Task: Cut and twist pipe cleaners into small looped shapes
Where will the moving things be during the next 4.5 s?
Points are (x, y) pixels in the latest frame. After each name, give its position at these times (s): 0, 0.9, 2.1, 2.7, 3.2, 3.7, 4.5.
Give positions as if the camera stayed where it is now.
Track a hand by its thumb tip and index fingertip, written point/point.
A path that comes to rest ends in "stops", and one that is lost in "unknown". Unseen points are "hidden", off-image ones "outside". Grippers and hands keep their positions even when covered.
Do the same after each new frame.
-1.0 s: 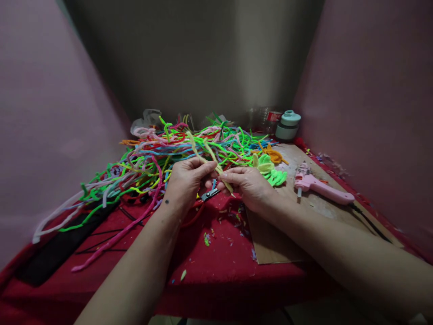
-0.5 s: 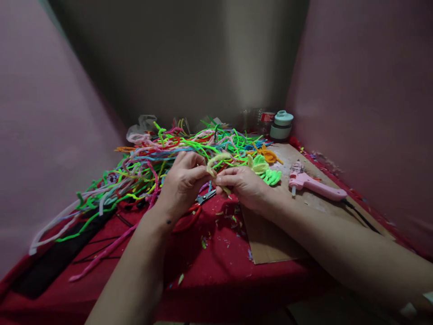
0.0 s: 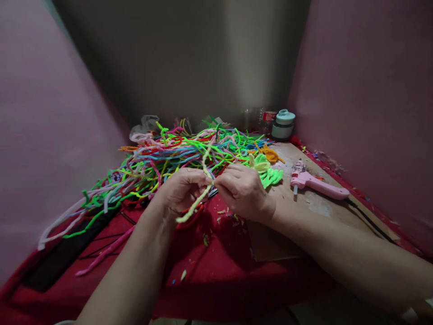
pale yellow pipe cleaner: (208, 180) (213, 176) (214, 177) (216, 180) (216, 179) (214, 182) (221, 174)
left hand: (212, 183)/(207, 186) (217, 179)/(212, 186) (213, 176)/(213, 180) (215, 173)/(214, 176) (217, 173)/(217, 175) (213, 171)/(210, 182) (218, 169)/(214, 173)
right hand: (217, 185)/(218, 194) (216, 184)/(221, 195) (212, 180)/(218, 193) (212, 182)/(216, 194) (210, 180)/(216, 194) (210, 189)/(217, 199) (215, 178)/(219, 184)

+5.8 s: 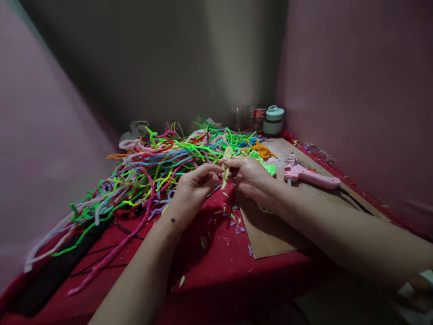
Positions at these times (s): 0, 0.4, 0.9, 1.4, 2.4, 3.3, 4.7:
pale yellow pipe cleaner: (227, 165) (226, 163) (226, 160) (229, 159) (227, 159) (221, 165) (215, 169)
left hand: (222, 182)/(224, 175) (222, 181)/(228, 182) (227, 186)/(223, 185) (228, 184)/(222, 184) (228, 181)/(226, 185) (216, 180)/(226, 179) (211, 179)/(210, 176)

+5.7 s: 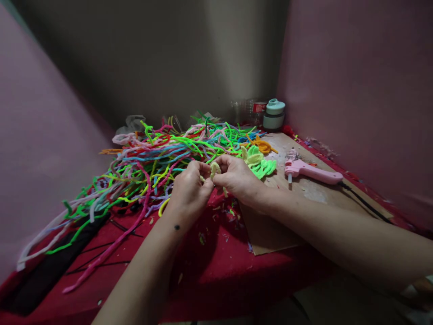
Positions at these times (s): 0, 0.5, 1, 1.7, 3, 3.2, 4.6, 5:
pale yellow pipe cleaner: (214, 170) (213, 169) (219, 168) (218, 167) (213, 167) (212, 164) (204, 156) (207, 157)
left hand: (209, 180)/(210, 174) (209, 178)/(205, 169) (211, 172)/(215, 172) (210, 179)/(212, 182) (218, 176)/(209, 170) (220, 174)/(210, 174) (206, 166)/(204, 172) (212, 168)/(208, 180)
right hand: (213, 180)/(213, 170) (209, 175)/(213, 177) (214, 168)/(219, 170) (217, 175)/(222, 177) (209, 172)/(216, 175) (210, 170)/(215, 173) (207, 173)/(213, 177) (210, 160)/(214, 160)

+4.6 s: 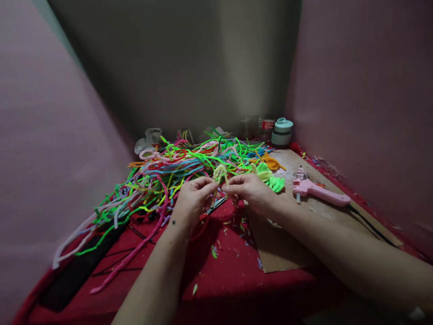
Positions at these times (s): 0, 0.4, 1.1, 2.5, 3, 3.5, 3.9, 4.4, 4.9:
pale yellow pipe cleaner: (220, 174) (223, 176) (223, 175) (224, 180) (220, 190) (220, 195) (221, 195) (223, 198) (220, 196)
left hand: (221, 183)/(218, 189) (227, 186)/(223, 196) (226, 185)/(225, 193) (223, 191)/(220, 195) (221, 182)/(220, 187) (218, 190)/(217, 193) (224, 189)/(222, 192) (224, 193)/(221, 198) (222, 186)/(217, 196)
right hand: (222, 190)/(227, 194) (226, 180)/(229, 179) (227, 182)/(230, 193) (223, 186)/(229, 189) (220, 197)/(230, 204) (218, 201)/(225, 206) (220, 200)/(229, 205) (221, 203)/(229, 209) (219, 201)/(231, 208)

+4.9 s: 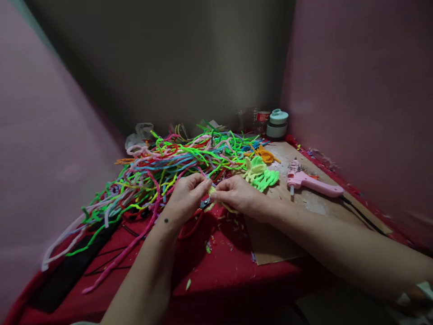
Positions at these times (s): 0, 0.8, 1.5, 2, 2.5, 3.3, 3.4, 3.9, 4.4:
pale yellow pipe cleaner: (212, 191) (213, 186) (221, 174) (217, 171) stops
left hand: (215, 181)/(209, 191) (213, 176)/(211, 189) (207, 172)/(208, 182) (219, 181)/(217, 185) (217, 181)/(216, 181) (218, 181)/(216, 185) (218, 183)/(217, 185) (219, 186)/(220, 191) (219, 182)/(218, 184)
right hand: (212, 197)/(223, 204) (212, 193)/(224, 199) (217, 177)/(225, 187) (217, 179)/(217, 185) (219, 176)/(221, 182) (221, 183)/(222, 185) (221, 183)/(223, 184) (224, 185)/(226, 186) (219, 183)/(222, 182)

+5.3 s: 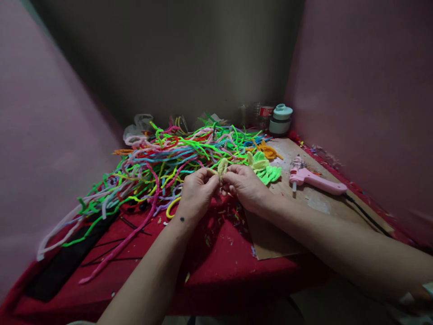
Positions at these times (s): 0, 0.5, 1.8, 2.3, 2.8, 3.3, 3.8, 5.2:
pale yellow pipe cleaner: (222, 168) (224, 168) (220, 168) (219, 165) (212, 179) (214, 176) (215, 179) (227, 167)
left hand: (222, 179)/(221, 183) (222, 177)/(220, 180) (223, 178)/(220, 183) (207, 166)/(207, 164) (216, 174)/(211, 177) (217, 176)/(217, 178) (211, 168)/(212, 174) (226, 181)/(223, 185)
right hand: (223, 180)/(225, 179) (223, 180)/(227, 178) (221, 164)/(223, 177) (216, 168)/(223, 182) (209, 185)/(222, 197) (216, 189)/(223, 197) (214, 187)/(221, 194) (221, 171)/(229, 177)

